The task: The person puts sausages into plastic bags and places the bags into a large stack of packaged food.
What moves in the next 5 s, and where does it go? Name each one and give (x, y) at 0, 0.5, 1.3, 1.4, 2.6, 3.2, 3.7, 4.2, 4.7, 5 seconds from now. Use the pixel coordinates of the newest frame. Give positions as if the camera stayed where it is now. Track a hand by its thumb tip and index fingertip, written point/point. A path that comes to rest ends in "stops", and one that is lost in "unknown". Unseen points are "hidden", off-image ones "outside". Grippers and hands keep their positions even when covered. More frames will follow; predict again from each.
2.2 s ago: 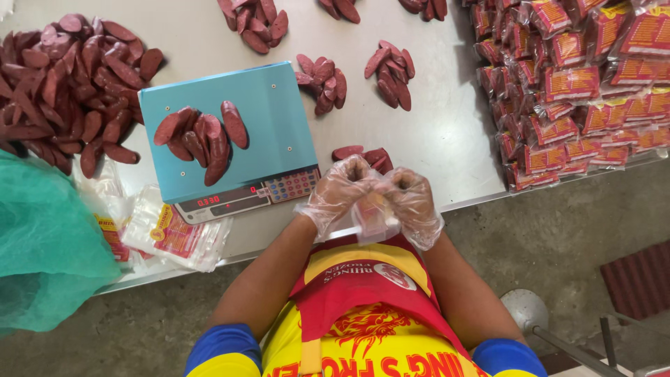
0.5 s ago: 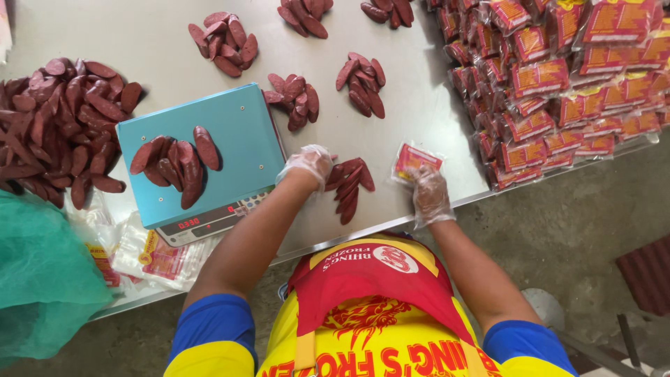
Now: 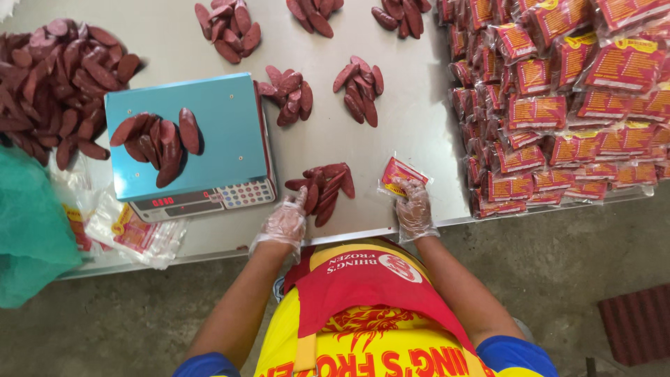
dark red sausage slice: (296, 184) (331, 193) (374, 204) (371, 201) hidden hidden hidden hidden hidden hidden
dark red sausage slice: hidden (330, 169) (330, 169) (330, 169) (339, 167) (377, 201) hidden hidden hidden hidden
left hand: (299, 242)/(302, 182) (316, 191)/(309, 190) (376, 213)/(373, 203) (373, 211)/(367, 201) (331, 175)/(334, 160) (381, 217)/(367, 202) (385, 194)/(378, 189) (353, 197)/(358, 174) (339, 181)/(338, 176) (338, 185)/(340, 180)

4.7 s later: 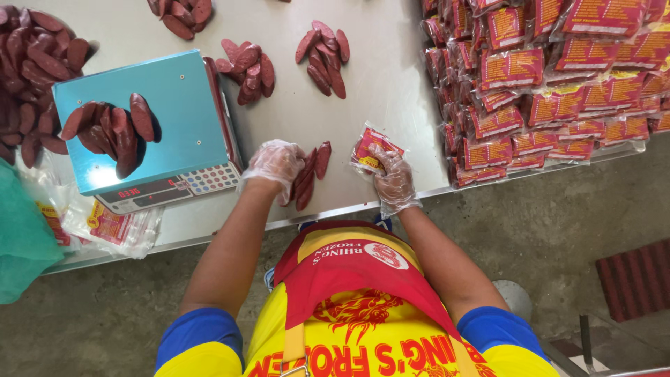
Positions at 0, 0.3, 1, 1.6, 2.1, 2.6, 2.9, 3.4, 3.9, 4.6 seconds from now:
dark red sausage slice: hidden hidden hidden hidden hidden hidden hidden (314, 182) (302, 171) (336, 178)
dark red sausage slice: hidden hidden hidden hidden hidden hidden (324, 154) (315, 159) (295, 147) (316, 151)
left hand: (301, 160)/(302, 156) (301, 165)/(305, 159) (315, 163)/(312, 149) (314, 156)/(313, 153) (309, 173)/(300, 159) (324, 166)/(318, 160) (320, 165)/(319, 162) (317, 171)/(322, 165) (307, 152)/(310, 142) (329, 157)/(329, 158)
right hand: (382, 170)/(372, 146) (381, 170)/(371, 147) (382, 171)/(371, 147) (373, 171)/(376, 144) (375, 169)/(380, 142) (375, 169)/(379, 144) (369, 168)/(378, 138) (329, 166)/(325, 149) (324, 172)/(325, 164) (331, 175)/(334, 170)

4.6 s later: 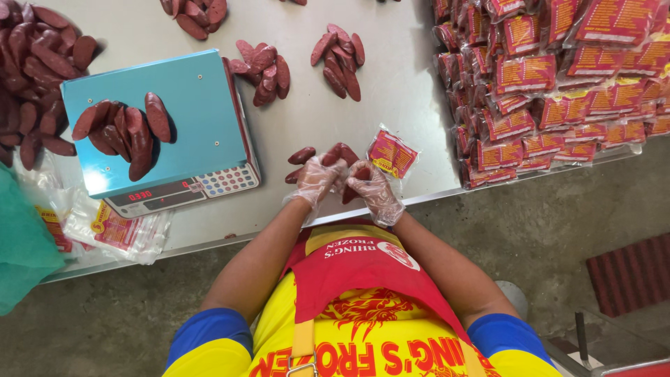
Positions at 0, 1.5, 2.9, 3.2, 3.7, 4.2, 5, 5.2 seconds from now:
dark red sausage slice: (332, 156) (338, 157) (377, 194) (376, 193) hidden hidden hidden hidden
dark red sausage slice: (295, 176) (295, 176) (295, 176) (295, 176) (295, 176) (295, 176) (320, 162) (325, 163)
left hand: (346, 162)/(344, 163) (379, 189)/(376, 185) (381, 205)/(371, 187) (370, 200)/(365, 199) (365, 180)/(366, 176) (378, 183)/(374, 180) (324, 161)/(315, 149) (326, 151)/(315, 139)
right hand: (349, 181)/(352, 175) (397, 189)/(402, 186) (404, 175)/(403, 172) (394, 159)/(392, 161) (379, 180)/(364, 174) (386, 153)/(376, 148) (392, 135)/(389, 129) (396, 146)/(400, 138)

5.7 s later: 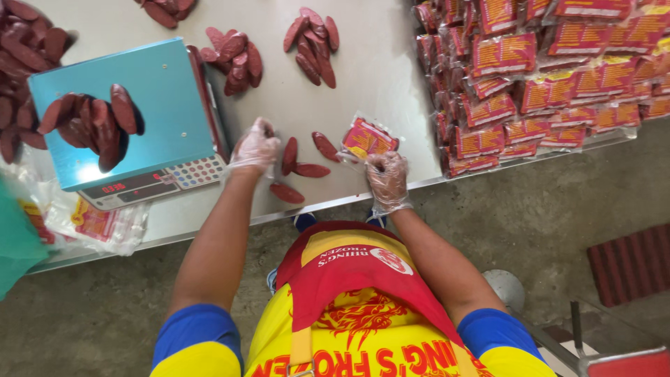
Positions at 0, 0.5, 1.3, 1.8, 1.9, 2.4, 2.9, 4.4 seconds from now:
dark red sausage slice: (267, 130) (354, 174) hidden hidden hidden hidden hidden hidden
dark red sausage slice: (286, 193) (286, 193) (317, 192) (335, 191) (346, 180) hidden hidden hidden
left hand: (273, 141)/(268, 133) (348, 179)/(339, 180) (305, 186)/(321, 176) (326, 201)/(316, 199) (340, 188)/(330, 192) (344, 168)/(346, 159) (333, 177)/(340, 152) (308, 173)/(314, 164)
right hand: (368, 163)/(370, 158) (368, 165)/(371, 161) (360, 171)/(372, 153) (360, 169)/(357, 156) (360, 170)/(357, 157) (361, 170)/(356, 156) (377, 167)/(371, 141) (373, 182)/(377, 175)

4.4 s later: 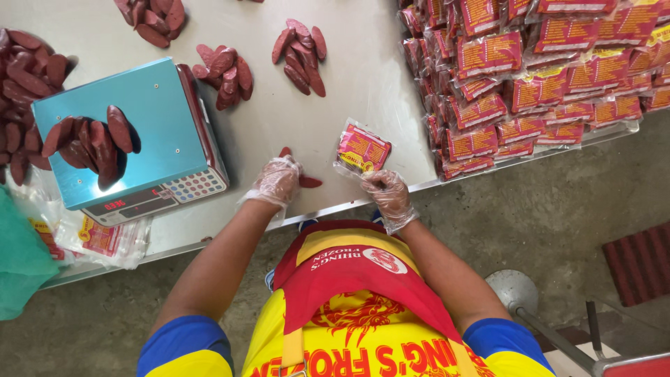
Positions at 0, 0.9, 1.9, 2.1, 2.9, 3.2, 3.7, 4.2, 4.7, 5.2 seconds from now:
red and yellow printed plastic bag: (362, 151) (365, 151) (369, 151) (370, 152) (372, 154) (375, 156) (374, 167) (373, 167) (368, 166) (367, 176)
dark red sausage slice: (284, 156) (284, 156) (335, 194) (351, 183) hidden hidden hidden hidden hidden hidden
left hand: (297, 178)/(303, 170) (369, 176)/(370, 176) (332, 205)/(327, 197) (350, 189)/(354, 181) (350, 174)/(342, 172) (353, 159)/(351, 155) (354, 184)/(370, 160) (351, 180)/(363, 160) (340, 184)/(354, 155) (351, 177)/(353, 174)
right hand: (363, 186)/(366, 179) (369, 187)/(368, 179) (364, 183)/(362, 170) (365, 185)/(362, 172) (365, 185)/(368, 163) (383, 186)/(386, 157) (382, 191)/(382, 190) (380, 196)/(382, 192) (379, 198)/(377, 192) (389, 185)/(381, 181)

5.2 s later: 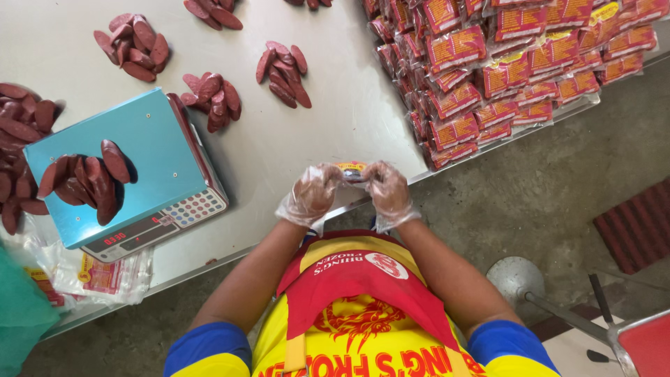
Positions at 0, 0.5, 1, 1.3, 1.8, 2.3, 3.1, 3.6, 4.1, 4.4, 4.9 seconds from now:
red and yellow printed plastic bag: (353, 173) (352, 170) (354, 177) (341, 199) (322, 184) (324, 185) (340, 167) (352, 175) (402, 141) (458, 74) outside
left hand: (338, 175)/(339, 173) (352, 166)/(345, 173) (315, 160)/(316, 152) (335, 168)/(350, 177) (293, 149)/(319, 166) (319, 194)/(315, 193) (324, 172)/(331, 158) (347, 177)/(345, 160) (400, 140)/(391, 124) (435, 67)/(421, 56) outside
right hand: (375, 179)/(367, 176) (386, 151)/(387, 139) (368, 154)/(345, 162) (338, 178)/(315, 186) (326, 167)/(329, 169) (330, 199)/(334, 202) (352, 144)/(358, 132) (360, 179)/(358, 163) (411, 149)/(408, 130) (480, 66)/(473, 56) outside

